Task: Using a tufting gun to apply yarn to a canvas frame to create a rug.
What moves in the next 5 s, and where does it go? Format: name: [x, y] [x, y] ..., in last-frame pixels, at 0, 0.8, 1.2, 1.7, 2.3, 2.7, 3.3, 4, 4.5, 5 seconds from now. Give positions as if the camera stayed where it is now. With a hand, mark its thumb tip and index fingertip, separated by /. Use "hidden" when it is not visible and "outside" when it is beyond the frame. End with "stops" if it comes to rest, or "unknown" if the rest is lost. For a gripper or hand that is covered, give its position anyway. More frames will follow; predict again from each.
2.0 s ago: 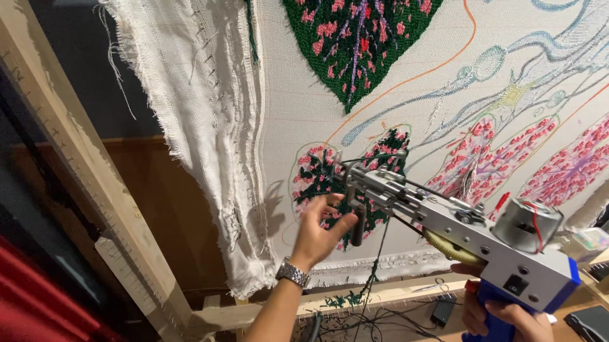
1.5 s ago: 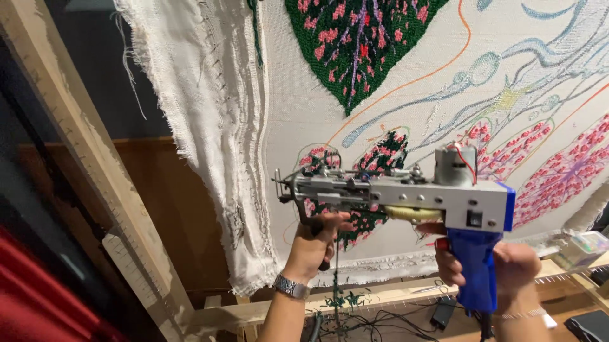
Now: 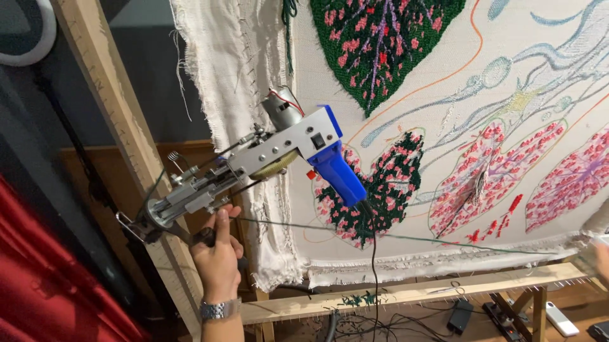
silver and blue tufting gun: [262, 157] [424, 225] [456, 253] [460, 259] [457, 257] [451, 251] [449, 244] [453, 239] [454, 234] [455, 229]
dark green yarn strand: [400, 237] [367, 284] [387, 319] [386, 318] [379, 318] [369, 310] [369, 297] [371, 284] [372, 279] [377, 269]
left hand: [222, 213]/[230, 207] [358, 258]/[351, 249] [386, 277]/[375, 262] [395, 284]/[380, 269] [386, 279]/[378, 267] [376, 271]/[377, 271] [375, 264]/[373, 265] [387, 248]/[379, 249] [388, 246]/[380, 246] [393, 233]/[387, 236]
right hand: [576, 228]/[575, 230] [477, 252]/[444, 259] [506, 284]/[470, 296] [514, 290]/[483, 303] [511, 289]/[479, 302] [508, 283]/[476, 294] [507, 278]/[476, 288] [498, 291]/[477, 293] [500, 288]/[480, 291] [492, 289]/[472, 276]

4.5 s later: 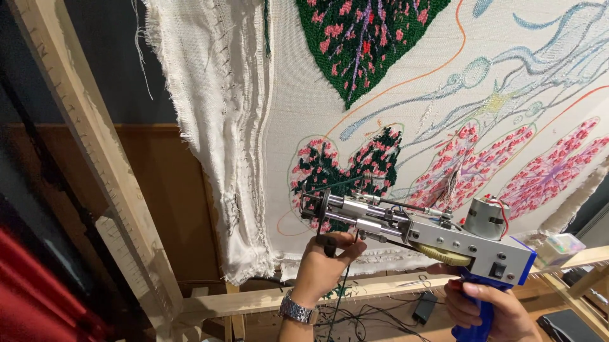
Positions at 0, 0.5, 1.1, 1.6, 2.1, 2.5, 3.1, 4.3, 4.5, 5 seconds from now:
silver and blue tufting gun: [428, 234] [429, 229] [415, 215] [406, 210] [391, 209] [389, 211] [392, 212] [425, 216] [424, 218] [411, 210]
dark green yarn strand: [345, 279] [351, 269] [353, 253] [348, 250] [344, 248] [342, 247] [338, 246] [356, 251] [356, 255] [351, 250]
left hand: [363, 246]/[355, 246] [368, 232]/[363, 235] [361, 211]/[356, 220] [358, 207]/[352, 214] [350, 203]/[348, 209] [348, 203]/[346, 205] [342, 205]/[342, 207] [368, 212]/[371, 216] [369, 222]/[368, 229] [366, 220]/[361, 221]
right hand: [470, 287]/[451, 291] [462, 289]/[443, 275] [430, 264]/[417, 257] [418, 258]/[408, 249] [398, 256]/[393, 252] [397, 255]/[390, 247] [402, 256]/[397, 253] [442, 270]/[428, 252] [443, 271]/[427, 253] [428, 257]/[416, 246]

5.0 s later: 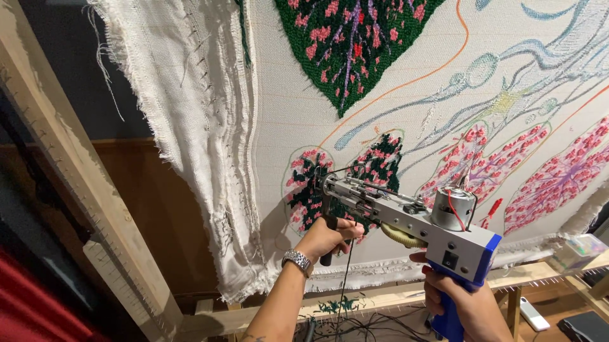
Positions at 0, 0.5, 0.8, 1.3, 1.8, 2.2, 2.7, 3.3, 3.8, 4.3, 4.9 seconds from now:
silver and blue tufting gun: [412, 220] [392, 212] [393, 215] [393, 214] [413, 222] [436, 228] [420, 222] [404, 215] [396, 214] [399, 211] [443, 233]
dark green yarn strand: [348, 263] [343, 257] [339, 258] [360, 259] [355, 259] [365, 264] [357, 262] [350, 259] [345, 258] [351, 253] [368, 261]
left hand: [363, 231]/[359, 231] [353, 213]/[354, 213] [351, 214]/[349, 210] [349, 209]/[349, 207] [360, 217]/[359, 214] [371, 228]/[374, 230] [366, 229]/[366, 225] [359, 219]/[360, 218] [353, 213]/[353, 210] [353, 210]/[352, 206] [378, 224]/[379, 227]
right hand: [430, 274]/[418, 260] [406, 263]/[398, 256] [405, 264]/[400, 262] [408, 262]/[401, 259] [430, 274]/[418, 256] [460, 289]/[440, 267] [440, 277]/[424, 262] [422, 264]/[408, 251] [411, 263]/[404, 262] [415, 262]/[405, 255] [465, 293]/[447, 271]

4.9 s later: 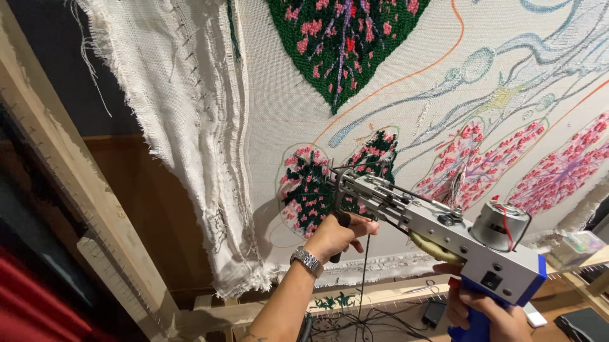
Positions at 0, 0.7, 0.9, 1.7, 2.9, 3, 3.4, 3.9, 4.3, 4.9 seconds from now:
silver and blue tufting gun: [442, 235] [458, 235] [455, 235] [457, 235] [434, 237] [428, 236] [414, 216] [404, 212] [388, 207] [378, 209]
dark green yarn strand: [365, 262] [387, 253] [382, 254] [387, 254] [367, 260] [359, 262] [345, 261] [339, 259] stops
left hand: [376, 225]/[377, 227] [309, 172]/[302, 167] [302, 170]/[301, 168] [303, 170]/[299, 170] [319, 196]/[316, 194] [334, 213]/[329, 207] [354, 219]/[358, 220] [347, 213]/[351, 217] [343, 208]/[346, 209] [338, 205]/[338, 202]
right hand: [464, 296]/[446, 273] [473, 300]/[452, 273] [472, 305]/[451, 276] [477, 308]/[460, 282] [459, 307]/[438, 281] [454, 303]/[433, 276] [440, 278]/[418, 259] [426, 271]/[406, 253] [405, 263]/[393, 248] [394, 266]/[389, 253]

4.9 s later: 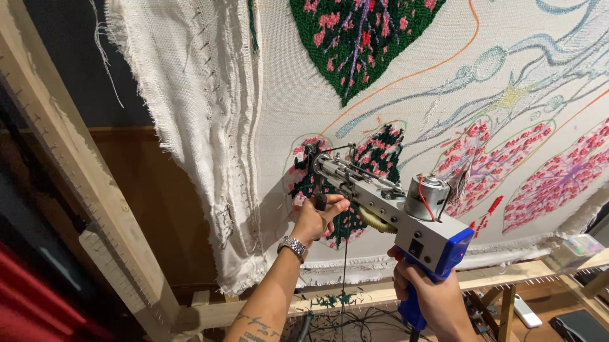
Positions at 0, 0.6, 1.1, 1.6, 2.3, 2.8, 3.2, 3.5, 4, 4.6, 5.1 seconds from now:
silver and blue tufting gun: [386, 208] [387, 210] [399, 208] [403, 209] [404, 208] [401, 208] [430, 220] [436, 220] [425, 212] [394, 206] [392, 207]
dark green yarn strand: [345, 256] [344, 254] [346, 254] [346, 254] [347, 252] [345, 253] [354, 259] [360, 257] [353, 256] [348, 255] [346, 254]
left hand: [346, 203]/[345, 200] [347, 203]/[344, 201] [350, 203]/[349, 201] [350, 204]/[348, 200] [350, 204]/[349, 199] [350, 204]/[347, 199] [364, 215]/[360, 202] [372, 220]/[370, 213] [365, 215]/[365, 212] [354, 206]/[353, 202] [348, 202]/[345, 198]
right hand: [403, 265]/[398, 252] [404, 266]/[397, 254] [416, 263]/[407, 254] [420, 263]/[410, 251] [423, 264]/[414, 250] [421, 261]/[410, 249] [459, 286]/[437, 260] [464, 286]/[443, 264] [451, 275]/[431, 256] [412, 269]/[409, 247] [406, 264]/[398, 255]

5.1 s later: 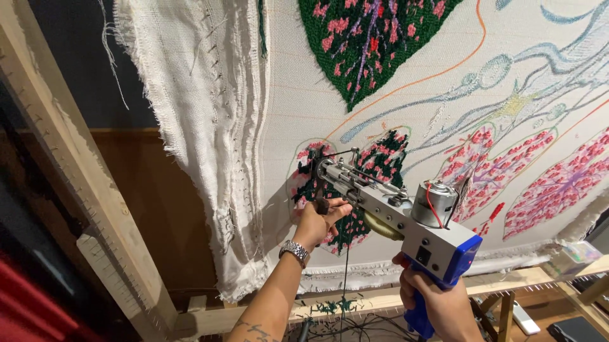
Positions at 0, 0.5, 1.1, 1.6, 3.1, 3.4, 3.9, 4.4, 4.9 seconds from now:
silver and blue tufting gun: [393, 214] [397, 214] [421, 220] [445, 235] [427, 224] [422, 221] [426, 224] [423, 221] [416, 222]
dark green yarn strand: [346, 260] [350, 260] [362, 260] [369, 266] [362, 264] [359, 263] [361, 264] [360, 263] [356, 262]
left hand: [348, 208]/[346, 204] [347, 204]/[346, 199] [360, 216]/[362, 207] [379, 230]/[379, 223] [370, 227]/[366, 218] [369, 224]/[364, 216] [370, 226]/[365, 217] [370, 224]/[365, 216] [366, 220]/[362, 215]
right hand: [408, 272]/[400, 262] [410, 271]/[404, 259] [446, 283]/[427, 257] [475, 307]/[451, 276] [451, 290]/[434, 261] [447, 286]/[432, 258] [450, 291]/[431, 262] [448, 287]/[429, 260] [435, 285]/[423, 263]

